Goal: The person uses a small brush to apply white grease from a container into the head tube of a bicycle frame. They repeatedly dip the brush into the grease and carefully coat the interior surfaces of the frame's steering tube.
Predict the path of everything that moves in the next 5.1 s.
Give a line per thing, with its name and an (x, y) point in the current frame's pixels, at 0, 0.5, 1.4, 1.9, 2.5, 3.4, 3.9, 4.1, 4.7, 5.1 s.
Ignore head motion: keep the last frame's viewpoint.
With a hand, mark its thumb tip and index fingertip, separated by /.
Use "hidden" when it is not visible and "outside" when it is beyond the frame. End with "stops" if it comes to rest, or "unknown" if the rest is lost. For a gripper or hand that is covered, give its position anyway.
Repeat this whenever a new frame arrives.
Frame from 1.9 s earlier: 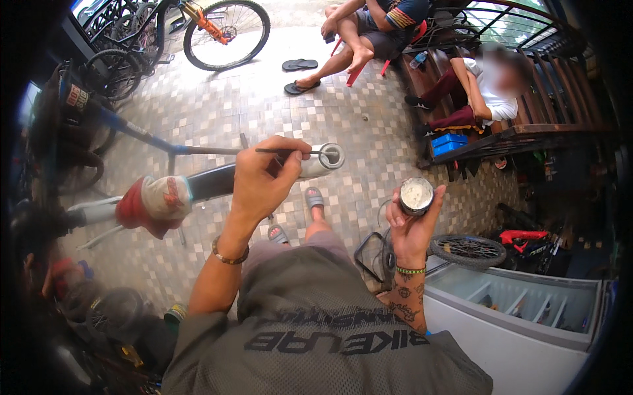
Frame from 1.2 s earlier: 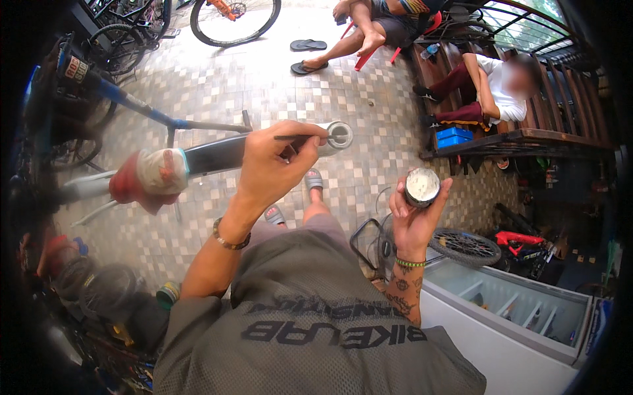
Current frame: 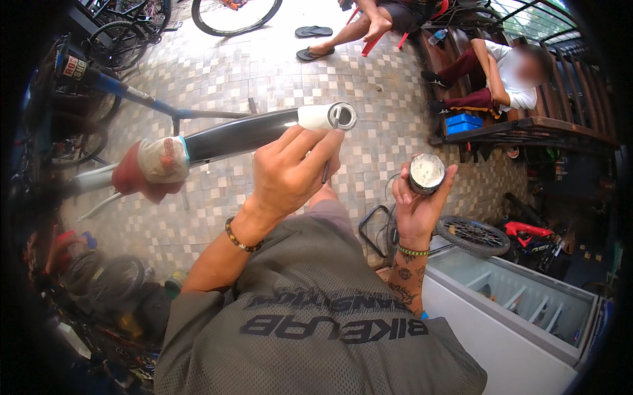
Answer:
small thin black brush: (331, 147) (335, 145) (302, 108) (298, 105) (283, 105) (205, 107) (233, 94) (228, 93) (205, 107) (207, 104)
small round jar of white grease: (426, 173) (425, 172) (425, 171) (422, 171) (299, 143) (224, 138) (249, 129) (242, 129) (223, 141) (224, 137)
left hand: (330, 148)/(340, 135) (332, 144)/(343, 131) (303, 107)/(314, 104) (298, 104)/(311, 101) (317, 173)/(287, 116) (244, 153)/(209, 121) (264, 149)/(232, 107) (260, 149)/(229, 107) (240, 158)/(208, 120) (240, 154)/(208, 117)
right hand: (459, 170)/(414, 166) (455, 168)/(412, 156) (458, 168)/(413, 165) (452, 169)/(409, 155) (335, 147)/(323, 123) (333, 106)/(348, 105) (352, 123)/(354, 131) (382, 137)/(367, 144) (372, 124)/(351, 106) (372, 139)/(357, 117)

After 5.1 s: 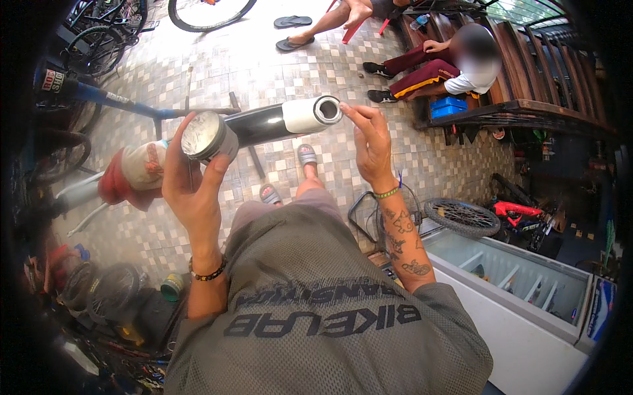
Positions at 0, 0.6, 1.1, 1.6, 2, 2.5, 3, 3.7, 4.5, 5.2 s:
small thin black brush: (188, 105) (192, 104) (183, 109) (170, 114) (121, 270) (104, 258) hidden hidden hidden (299, 236)
small round jar of white grease: (208, 137) (212, 136) (204, 140) (192, 142) (112, 229) (128, 267) (160, 218) (247, 368) hidden hidden
left hand: (225, 154)/(190, 118) (231, 153)/(196, 114) (222, 156)/(188, 119) (218, 160)/(179, 122) (146, 235)/(89, 211) (137, 267)/(113, 264) (184, 222)/(137, 214) (247, 359)/(246, 374) (248, 371)/(245, 382) (314, 234)/(297, 233)
right hand: (358, 129)/(342, 107) (316, 165)/(328, 149) (293, 165)/(309, 141) (342, 159)/(355, 150) (190, 195)/(194, 180) (169, 172)/(171, 178) (255, 214)/(253, 210) (338, 210)/(316, 199) (340, 26)/(312, 41) (244, 166)/(225, 158)

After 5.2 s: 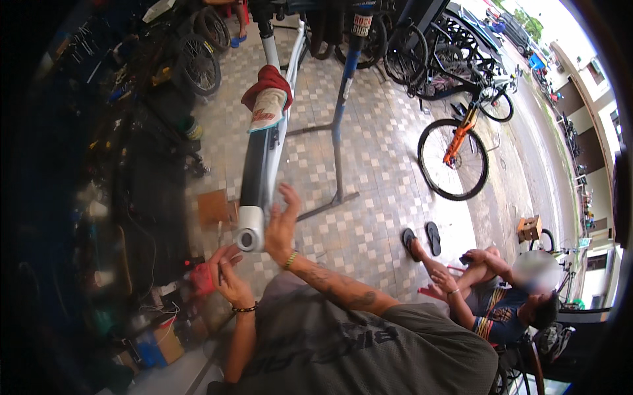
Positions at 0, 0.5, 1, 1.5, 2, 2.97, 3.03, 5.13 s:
small thin black brush: (220, 247) hidden hidden hidden (221, 280) hidden hidden hidden
white and black bicycle frame: (260, 160) (260, 160) (260, 160) (260, 160) (260, 160) (248, 153) (249, 150) (122, 85)
dark brown rag: (324, 35) (324, 35) outside (226, 54) (263, 100) stops
left hand: (220, 259)/(222, 245) (193, 265)/(194, 252) (153, 280)/(146, 261) (208, 315)/(198, 305) (251, 261)/(228, 271) (217, 284)/(199, 250) (220, 278)/(201, 248) (64, 328)/(64, 305)
right hand: (275, 203)/(282, 188) (331, 17)/outside outside (255, 43)/(246, 24) (383, 37)/(380, 36) (378, 35)/(378, 22) (383, 29)/(390, 15) (373, 123)/(371, 127)

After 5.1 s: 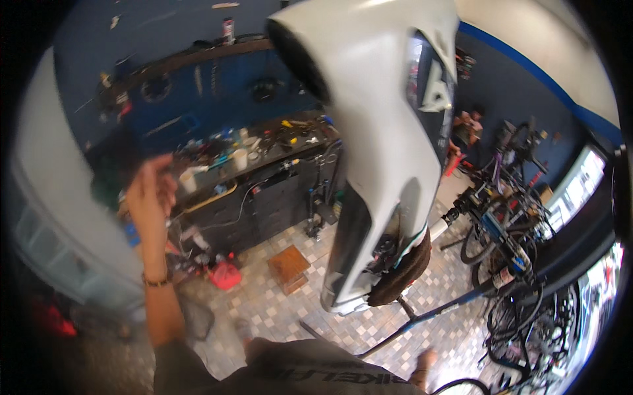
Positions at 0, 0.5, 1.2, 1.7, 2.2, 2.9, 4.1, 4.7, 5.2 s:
small thin black brush: hidden hidden (148, 231) (159, 210) (212, 198) (209, 271) (233, 114) (267, 62) (267, 50)
small round jar of white grease: hidden hidden (244, 154) (252, 151) (239, 263) (330, 312) (322, 258) (307, 274) (308, 273)
left hand: (143, 159)/(162, 155) (117, 197)/(131, 196) (143, 227)/(148, 233) (146, 208)/(150, 212) (208, 195)/(215, 197) (199, 271)/(209, 256) (162, 124)/(199, 88) (208, 57)/(256, 42) (226, 41)/(270, 34)
right hand: (424, 346)/(420, 347) (283, 306)/(289, 307) (237, 169)/(252, 149) (244, 155)/(261, 146) (229, 264)/(257, 259) (314, 309)/(361, 311) (314, 271)/(350, 241) (300, 291)/(330, 252) (301, 290)/(331, 251)

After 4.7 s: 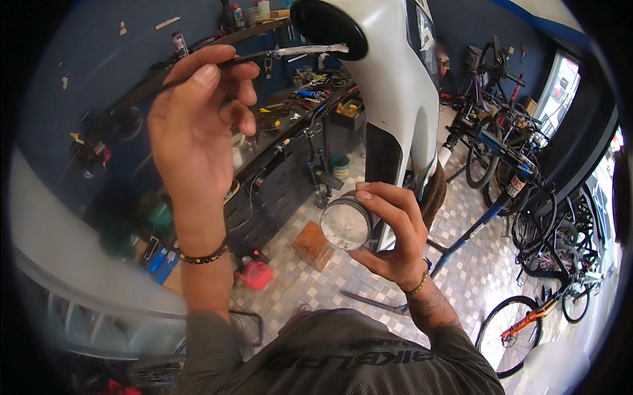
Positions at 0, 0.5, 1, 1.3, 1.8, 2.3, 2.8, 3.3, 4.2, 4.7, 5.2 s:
small thin black brush: (247, 58) (245, 49) (230, 75) (247, 210) (232, 37) (243, 39) (218, 56) (226, 31) (230, 87) (256, 170) (234, 55)
small round jar of white grease: (346, 223) (347, 223) (348, 221) (352, 221) (365, 221) (369, 220) (368, 224) (370, 227) (382, 230) stops
left hand: (197, 73)/(230, 47) (210, 55)/(240, 36) (231, 73)/(276, 42) (250, 114)/(301, 87) (212, 53)/(241, 30) (195, 47)/(232, 29) (201, 64)/(236, 31) (210, 43)/(240, 20) (255, 68)/(291, 40) (262, 97)/(309, 68) (236, 62)/(258, 31)
right hand: (346, 243)/(359, 194) (346, 243)/(359, 193) (347, 241)/(359, 190) (349, 242)/(361, 192) (361, 239)/(375, 192) (359, 246)/(379, 192) (360, 244)/(376, 194) (362, 247)/(379, 197) (372, 251)/(390, 201) stops

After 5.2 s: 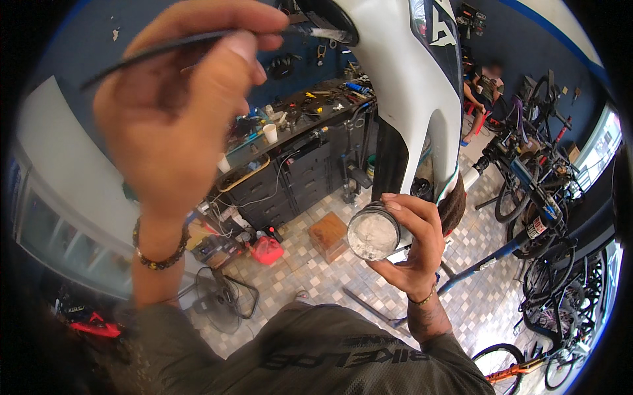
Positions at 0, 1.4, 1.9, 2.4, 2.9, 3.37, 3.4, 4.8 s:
small thin black brush: (226, 35) (238, 15) (249, 202) (245, 154) (327, 54) (333, 56) (332, 54) (304, 33)
small round jar of white grease: (374, 234) (370, 234) (338, 203) (315, 201) (350, 248) (362, 257) (362, 256) (361, 234)
left hand: (222, 40)/(252, 14) (180, 31)/(219, 10) (264, 202)/(278, 190) (250, 158)/(260, 150) (300, 61)/(332, 43) (309, 61)/(338, 45) (308, 60)/(337, 44) (278, 35)/(315, 17)
right hand: (361, 250)/(388, 205) (361, 249)/(387, 202) (332, 221)/(352, 176) (313, 219)/(329, 184) (340, 260)/(369, 238) (351, 267)/(385, 247) (351, 267)/(385, 246) (350, 248)/(383, 222)

